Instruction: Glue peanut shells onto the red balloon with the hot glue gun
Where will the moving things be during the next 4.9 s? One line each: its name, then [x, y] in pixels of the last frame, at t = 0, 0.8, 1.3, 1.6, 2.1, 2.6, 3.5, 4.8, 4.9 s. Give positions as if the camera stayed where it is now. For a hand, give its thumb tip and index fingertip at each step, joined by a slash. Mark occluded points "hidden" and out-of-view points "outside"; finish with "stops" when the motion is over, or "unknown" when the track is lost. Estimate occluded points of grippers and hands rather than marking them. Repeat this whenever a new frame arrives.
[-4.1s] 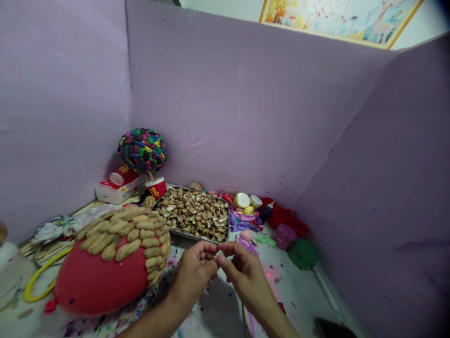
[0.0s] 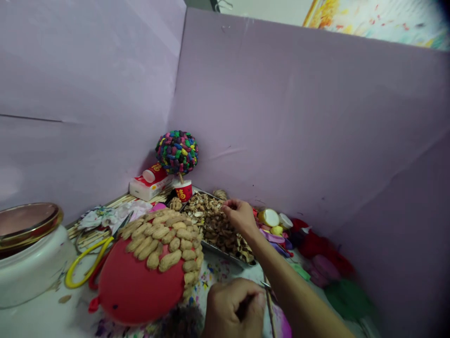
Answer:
pink hot glue gun: [317, 332] [317, 332] [317, 332] [317, 332] [317, 332] [317, 332] [320, 324] outside outside
peanut shell piece: [223, 207] [264, 297] [258, 300] [250, 290] [258, 293] [261, 306] hidden [238, 291] [237, 292]
right hand: [224, 208]/[222, 209] [269, 298]/[266, 298] [262, 301]/[259, 301] [251, 308]/[246, 306] [264, 292]/[260, 301] [263, 302]/[259, 312] outside outside outside

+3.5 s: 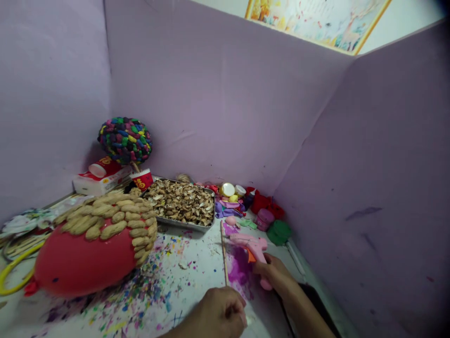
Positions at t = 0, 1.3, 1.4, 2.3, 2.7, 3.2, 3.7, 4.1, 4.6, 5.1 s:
pink hot glue gun: [255, 251] [236, 259] [237, 264] [228, 275] stops
peanut shell piece: hidden [191, 245] [191, 247] [192, 253] stops
left hand: [240, 321]/[243, 329] [188, 247]/[185, 259] [188, 249]/[185, 262] [189, 256]/[188, 266] stops
right hand: [255, 264]/[255, 265] [233, 271]/[227, 265] [235, 281]/[226, 276] [234, 293]/[223, 298] [234, 293]/[224, 303] [233, 292]/[223, 301] [234, 291]/[226, 296] [234, 295]/[226, 298] stops

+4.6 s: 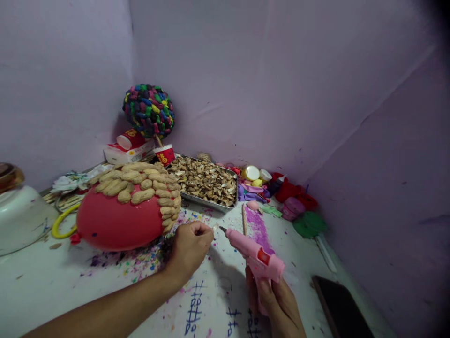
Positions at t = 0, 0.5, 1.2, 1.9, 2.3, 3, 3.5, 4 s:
pink hot glue gun: [257, 258] [257, 258] [254, 261] [256, 260] [253, 262] [252, 261] [283, 246] [271, 243]
right hand: [257, 280]/[246, 279] [259, 279]/[248, 280] [259, 283]/[245, 286] [257, 280]/[250, 299] [260, 283]/[247, 279] [258, 283]/[249, 288] [277, 258]/[271, 266] [274, 241]/[277, 259]

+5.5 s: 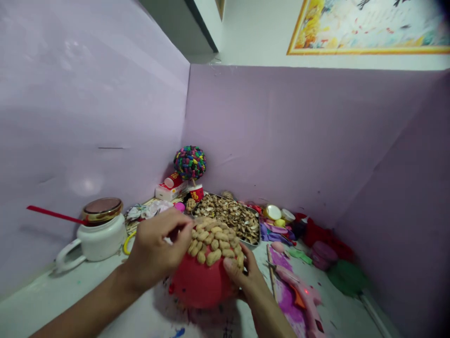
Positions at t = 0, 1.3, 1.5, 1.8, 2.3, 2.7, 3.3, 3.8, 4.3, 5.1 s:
red balloon covered with peanut shells: [206, 262] [206, 265] [206, 265] [207, 265] [210, 265] [214, 268] [214, 276] stops
left hand: [190, 226]/[192, 233] [197, 277]/[193, 279] [197, 278]/[195, 278] [202, 283]/[202, 276] [194, 268]/[205, 267] [207, 237]/[208, 218] [214, 266]/[214, 229] [215, 268]/[215, 231] [215, 264]/[214, 231] [214, 268]/[212, 232]
right hand: [226, 256]/[235, 241] [218, 268]/[234, 246] [217, 270]/[234, 246] [218, 269]/[234, 245] [223, 267]/[236, 245] [242, 256]/[240, 241] [245, 284]/[246, 289] [234, 277]/[225, 275] [244, 276]/[233, 268] [237, 279]/[232, 274]

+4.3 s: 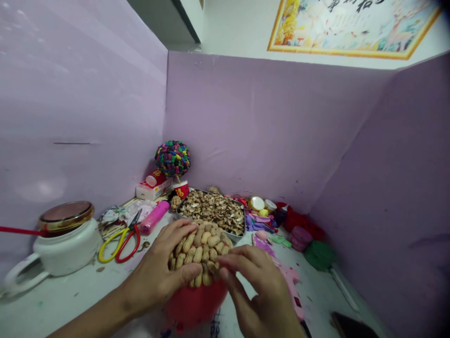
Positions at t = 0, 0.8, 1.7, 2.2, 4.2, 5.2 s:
red balloon covered with peanut shells: [198, 273] [199, 273] [198, 270] [198, 271] [178, 245] [185, 249]
left hand: [198, 262]/[198, 228] [198, 266]/[196, 229] [197, 261]/[195, 226] [194, 260]/[194, 226] [173, 210]/[173, 206] [157, 241]/[173, 204]
right hand: [228, 270]/[217, 263] [222, 273]/[216, 269] [227, 261]/[228, 267] [220, 260]/[224, 247] unknown

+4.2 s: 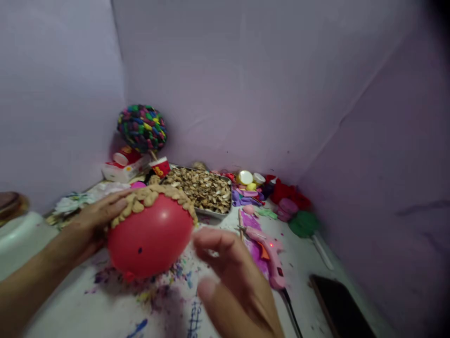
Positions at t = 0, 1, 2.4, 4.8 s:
red balloon covered with peanut shells: [151, 232] [147, 240] [145, 238] [124, 221]
left hand: [128, 198]/[137, 190] [92, 246]/[127, 189] [109, 227]/[126, 200] unknown

